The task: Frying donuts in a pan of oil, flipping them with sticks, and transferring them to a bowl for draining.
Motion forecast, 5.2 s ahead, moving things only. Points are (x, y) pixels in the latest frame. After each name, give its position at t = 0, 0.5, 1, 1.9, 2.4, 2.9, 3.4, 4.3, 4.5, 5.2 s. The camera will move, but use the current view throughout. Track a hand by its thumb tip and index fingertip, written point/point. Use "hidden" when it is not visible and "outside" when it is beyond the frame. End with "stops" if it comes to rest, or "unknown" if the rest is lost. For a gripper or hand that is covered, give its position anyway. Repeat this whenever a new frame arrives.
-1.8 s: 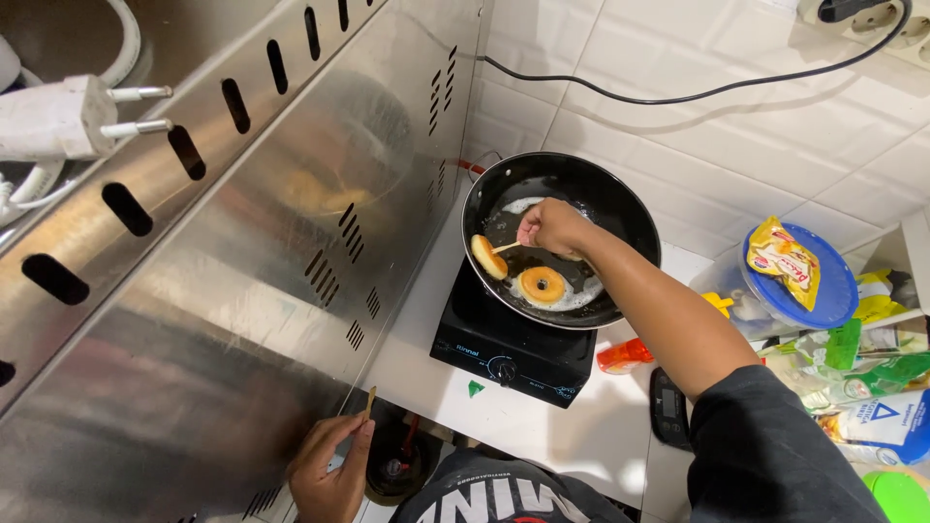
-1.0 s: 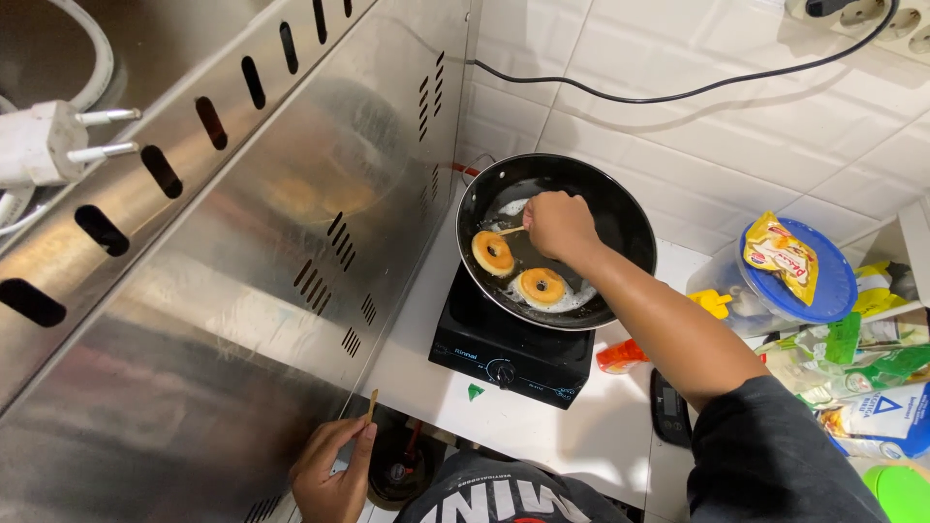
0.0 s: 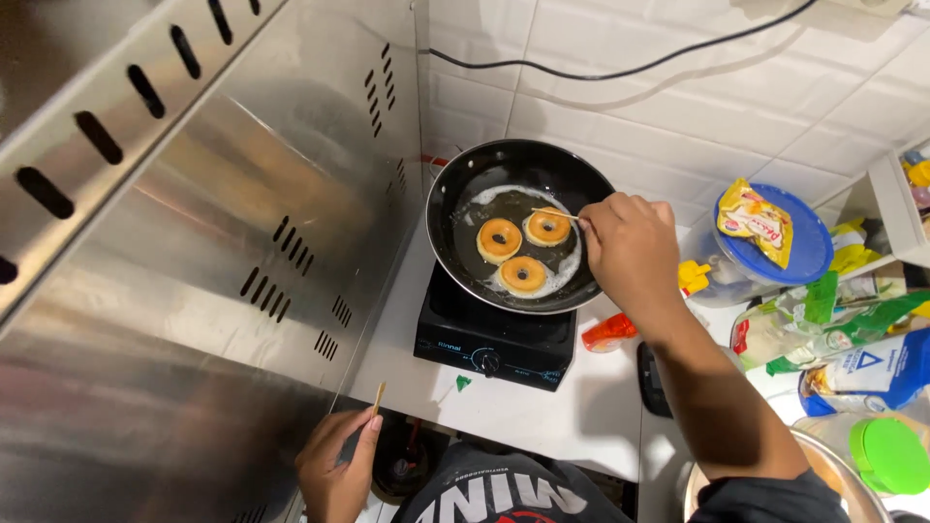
wooden stick: (557, 214) (541, 250) (530, 277) (523, 258) (521, 251) (520, 243) (523, 254) (529, 275) (518, 277) (524, 259)
golden fried donut: (523, 275) (523, 275) (513, 285) (508, 268) (499, 267) (504, 238) stops
golden fried donut: (546, 228) (546, 228) (546, 228) (546, 228) (546, 228) (547, 227) (548, 226) (515, 286) (502, 290) (506, 269)
right hand: (585, 220)/(584, 221) (560, 256)/(556, 270) (552, 261)/(546, 272) (536, 255)/(535, 256) (523, 238)/(518, 251) (538, 229)/(536, 239) (583, 206)/(576, 213) (541, 263)/(540, 269) (533, 266)/(527, 271) (541, 251)/(535, 254)

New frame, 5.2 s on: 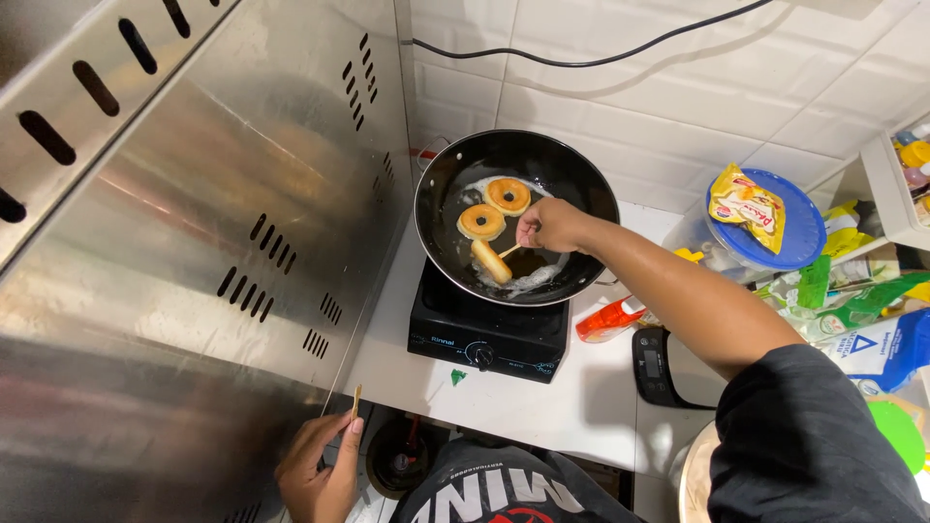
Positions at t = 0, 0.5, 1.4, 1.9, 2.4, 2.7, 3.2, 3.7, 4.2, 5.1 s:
wooden stick: (510, 251) (488, 253) (601, 296) (580, 302) (574, 293) (585, 287) (600, 293) (558, 231) (524, 246) (482, 264)
wooden stick: (356, 402) (354, 404) (411, 359) (432, 334) (422, 340) (445, 342) (435, 327) (397, 348) (386, 362) (377, 370)
golden fried donut: (491, 261) (481, 257) (509, 237) (509, 237) (509, 237) (509, 237) (509, 237) (509, 237) (509, 237) (462, 271)
left hand: (360, 423)/(358, 415) (358, 423)/(355, 415) (404, 381)/(406, 371) (422, 356)/(425, 346) (412, 363)/(415, 352) (430, 360)/(434, 349) (428, 343)/(427, 333) (389, 358)/(392, 351) (379, 376)/(380, 370) (371, 384)/(372, 375)
right hand: (528, 243)/(521, 246) (505, 235)/(498, 248) (635, 318)/(624, 315) (605, 324)/(599, 314) (599, 315)/(593, 305) (611, 310)/(605, 300) (630, 312)/(628, 307) (604, 214)/(595, 239) (528, 215)/(533, 229) (499, 256)/(494, 262)

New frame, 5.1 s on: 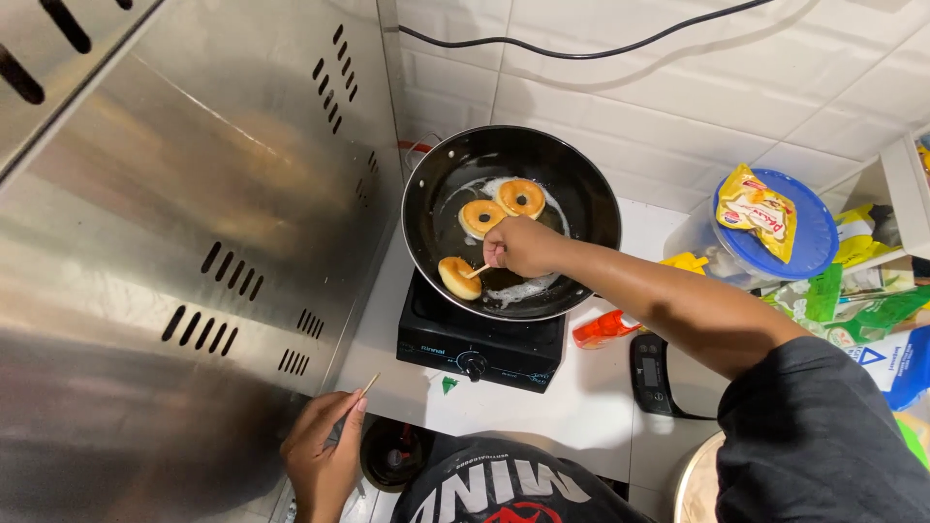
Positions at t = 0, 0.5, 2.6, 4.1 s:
wooden stick: (480, 270) (495, 246) (672, 239) (525, 269)
wooden stick: (368, 388) (370, 386) hidden (336, 421)
golden fried donut: (482, 218) (482, 218) (482, 218) (512, 292)
golden fried donut: (459, 278) (469, 256) (714, 461) (714, 461)
left hand: (361, 403)/(362, 394) (364, 402)/(366, 394) (358, 368)/(352, 362) (336, 425)/(332, 414)
right hand: (498, 261)/(492, 268) (508, 244)/(502, 245) (740, 254)/(726, 250) (527, 258)/(529, 261)

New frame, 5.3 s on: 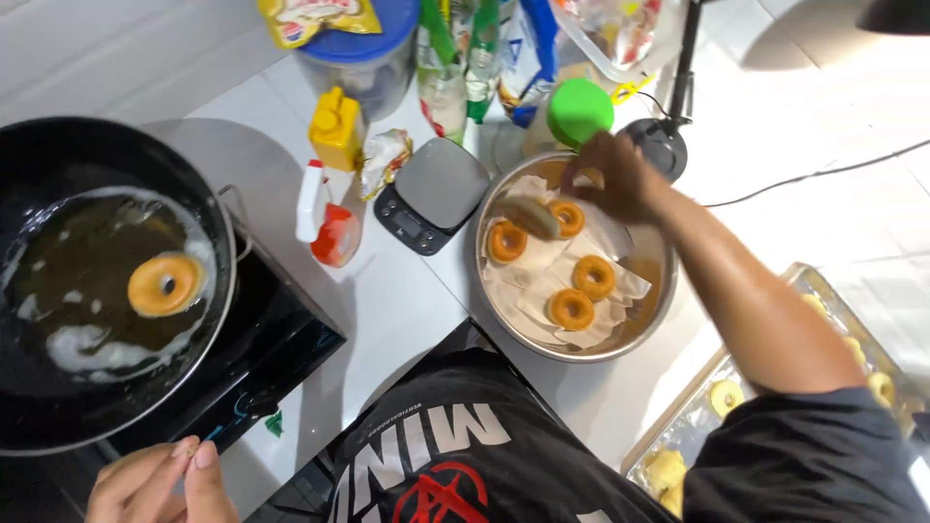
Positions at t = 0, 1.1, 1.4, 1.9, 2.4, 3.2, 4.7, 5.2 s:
wooden stick: hidden (216, 265) (199, 291) (181, 317) (159, 324) hidden hidden (515, 368)
wooden stick: hidden hidden outside outside outside hidden hidden (490, 367)
golden fried donut: (166, 285) (166, 285) (166, 285) (194, 332) (177, 353) (512, 209) (550, 261) (550, 261)
golden fried donut: (529, 218) (526, 294) stops
left hand: (198, 446)/(188, 444) outside outside outside outside (174, 449)/(168, 446) (254, 431)/(245, 419) (504, 396)/(501, 389)
right hand: (562, 190)/(563, 194) (264, 222)/(257, 226) (93, 294)/(125, 294) (160, 278)/(163, 297) (155, 305)/(155, 313) (552, 177)/(550, 186) (580, 268)/(578, 278) (531, 399)/(530, 392)

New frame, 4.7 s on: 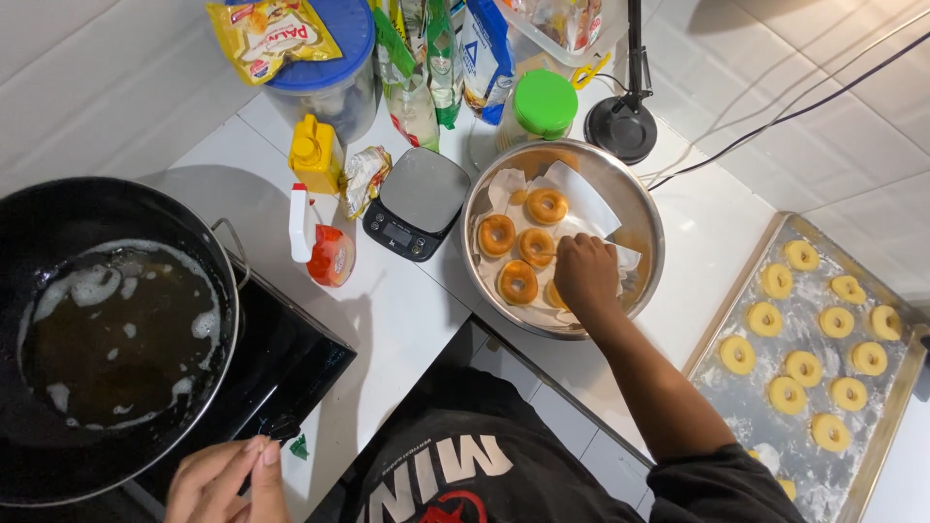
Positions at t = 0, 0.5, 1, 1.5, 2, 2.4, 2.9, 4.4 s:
wooden stick: hidden (515, 348) (680, 410) (575, 428) (476, 498) (472, 470) (360, 469) outside
wooden stick: hidden (491, 352) (671, 407) (572, 431) (473, 502) (469, 474) (357, 474) outside
raw dough ring: (737, 354) (737, 354) (737, 354) (737, 354) (735, 357) (755, 376) (754, 346) (191, 332)
left hand: (273, 442)/(263, 432) (509, 377)/(506, 371) (676, 430)/(676, 438) (584, 445)/(581, 444) (490, 504)/(494, 503) (488, 481)/(488, 476) (394, 481)/(393, 475) outside
right hand: (566, 248)/(566, 258) (534, 375)/(533, 369) (697, 444)/(693, 438) (737, 348)/(737, 326) (742, 356)/(739, 349) (761, 375)/(748, 360) (763, 344)/(754, 332) (183, 326)/(171, 346)

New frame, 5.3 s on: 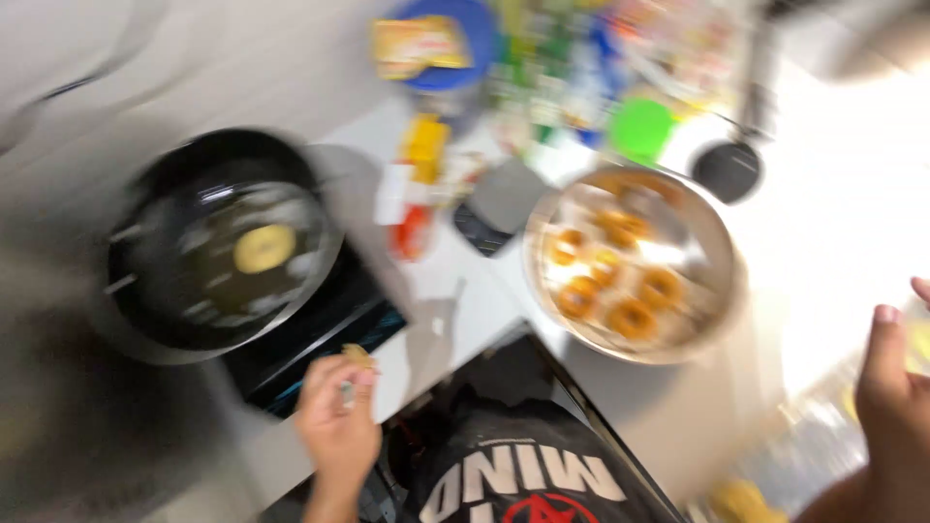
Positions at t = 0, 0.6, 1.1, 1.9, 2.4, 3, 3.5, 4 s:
wooden stick: (357, 356) (546, 319) (505, 327) (548, 362) (494, 356) (233, 418) (210, 483) (212, 489)
wooden stick: (355, 357) (543, 322) (502, 329) (545, 366) (491, 359) (231, 421) (207, 486) (210, 492)
raw dough ring: outside outside outside (887, 481) (888, 436) (493, 190) (274, 214) (292, 233)
left hand: (364, 372)/(367, 370) (555, 334)/(546, 328) (525, 329)/(515, 331) (561, 370)/(546, 373) (505, 367)/(498, 369) (247, 417)/(250, 421) (215, 484)/(220, 484) (220, 489)/(223, 485)

